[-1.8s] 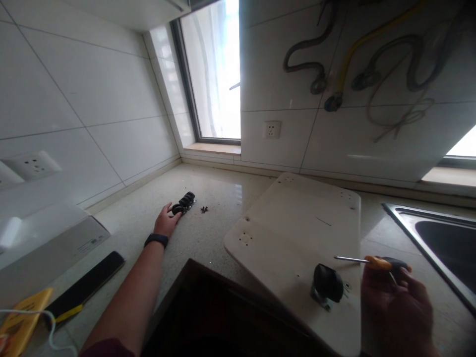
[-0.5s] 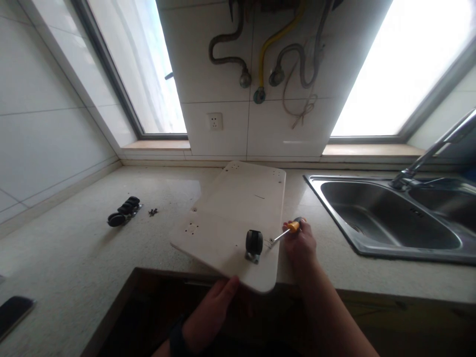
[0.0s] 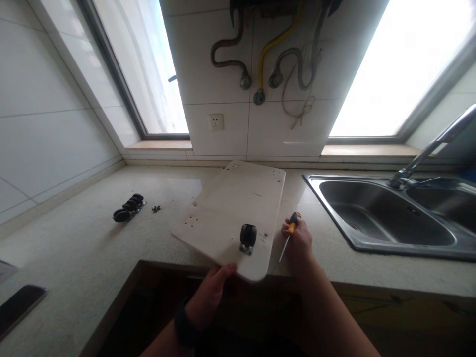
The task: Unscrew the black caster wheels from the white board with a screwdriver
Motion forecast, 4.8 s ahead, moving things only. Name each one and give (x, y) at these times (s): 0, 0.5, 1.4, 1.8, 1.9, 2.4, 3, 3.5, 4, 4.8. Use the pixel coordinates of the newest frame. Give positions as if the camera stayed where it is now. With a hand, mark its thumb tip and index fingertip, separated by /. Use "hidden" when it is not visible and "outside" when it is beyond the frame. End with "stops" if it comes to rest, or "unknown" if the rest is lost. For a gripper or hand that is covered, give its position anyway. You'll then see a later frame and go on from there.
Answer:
yellow and black screwdriver: (290, 226) (290, 229) (290, 231) (295, 230) (299, 223) (237, 211) (231, 221) (209, 219) (214, 218) (209, 212)
white board: (237, 211) (233, 209) (224, 210) (221, 213) stops
left hand: (236, 261)/(242, 274) (214, 252)/(207, 276) (214, 276)/(217, 264) (212, 275)/(217, 263) (211, 272)/(216, 263) (207, 271)/(215, 263) (207, 270)/(215, 262) (207, 273)/(218, 261) (207, 256)/(212, 227) (227, 233)/(229, 231)

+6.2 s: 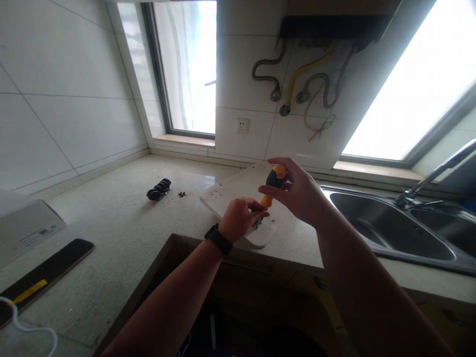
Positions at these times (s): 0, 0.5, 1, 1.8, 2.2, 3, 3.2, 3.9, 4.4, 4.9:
yellow and black screwdriver: (271, 189) (269, 187) (267, 186) (268, 188) (271, 188) (269, 190) (272, 191) (279, 188) (307, 195) (306, 206)
left hand: (270, 213)/(267, 214) (275, 214)/(259, 211) (266, 216)/(268, 212) (273, 219)/(262, 210) (267, 214)/(268, 213) (270, 215)/(269, 213) (275, 215)/(266, 216) (272, 209)/(266, 209) (236, 212)/(246, 223) (249, 228)/(250, 243)
right hand: (259, 189)/(267, 165) (259, 187)/(271, 165) (266, 188)/(270, 163) (260, 184)/(268, 163) (270, 188)/(270, 158) (264, 189)/(269, 164) (264, 187)/(271, 165) (274, 184)/(288, 162) (321, 183)/(340, 173) (325, 196)/(337, 190)

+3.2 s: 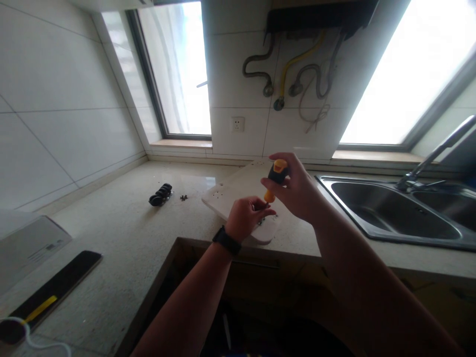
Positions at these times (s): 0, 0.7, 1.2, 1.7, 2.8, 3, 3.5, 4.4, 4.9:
yellow and black screwdriver: (273, 185) (279, 182) (308, 186) (308, 198) (324, 224) (323, 224) (319, 226) (275, 190) (264, 187)
small screw: hidden hidden (248, 219) (253, 226) (180, 198) (181, 199) hidden hidden hidden
left hand: (278, 209)/(270, 211) (275, 203)/(268, 204) (239, 210)/(250, 220) (253, 225)/(256, 240) (182, 198)/(179, 202) (181, 199)/(180, 201) (184, 199)/(185, 197) (238, 229)/(255, 211) (239, 230)/(255, 215)
right hand: (264, 183)/(269, 160) (274, 179)/(286, 155) (320, 174)/(339, 161) (326, 186)/(338, 179) (342, 211)/(353, 207) (338, 212)/(350, 208) (335, 215)/(346, 211) (274, 190)/(288, 165) (255, 189)/(264, 166)

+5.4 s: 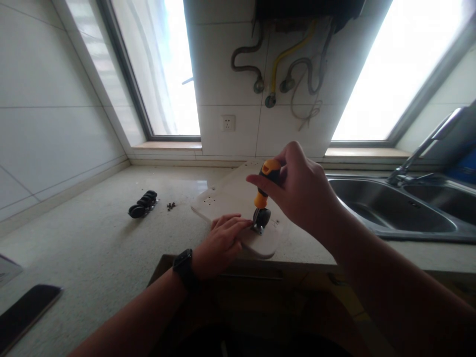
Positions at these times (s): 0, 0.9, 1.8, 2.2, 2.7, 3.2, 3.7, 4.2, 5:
yellow and black screwdriver: (265, 188) (261, 185) (259, 186) (257, 183) (256, 183) (254, 184) (250, 185) (254, 184) (245, 184)
left hand: (236, 243)/(253, 223) (237, 240)/(253, 222) (252, 224)/(260, 215) (261, 215)/(264, 206) (261, 212)/(266, 209) (264, 214)/(257, 213) (263, 214)/(254, 209) (260, 212)/(262, 209) (262, 215)/(253, 208)
right hand: (246, 181)/(274, 167) (252, 178)/(252, 158) (262, 185)/(250, 168) (245, 173)/(240, 156) (257, 179)/(249, 154) (252, 180)/(248, 152) (241, 180)/(245, 153) (247, 172)/(247, 154) (236, 181)/(246, 158)

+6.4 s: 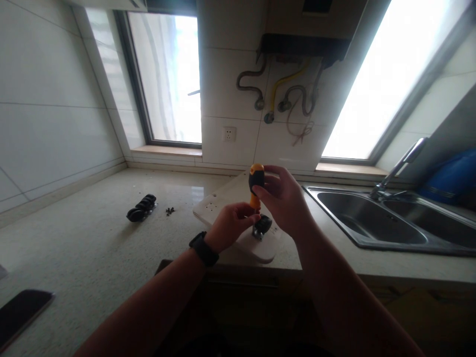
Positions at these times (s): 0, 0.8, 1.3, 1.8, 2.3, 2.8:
yellow and black screwdriver: (256, 191) (250, 194) (258, 193) (261, 199) (267, 205) (266, 209)
left hand: (261, 217)/(261, 214) (263, 218)/(253, 217) (260, 222)/(264, 218) (264, 222)/(259, 223) (269, 226)/(259, 226) (268, 226)/(256, 228)
right hand: (252, 189)/(261, 170) (245, 200)/(256, 182) (258, 193)/(256, 178) (254, 197)/(263, 184) (261, 213)/(272, 191) (261, 219)/(267, 194)

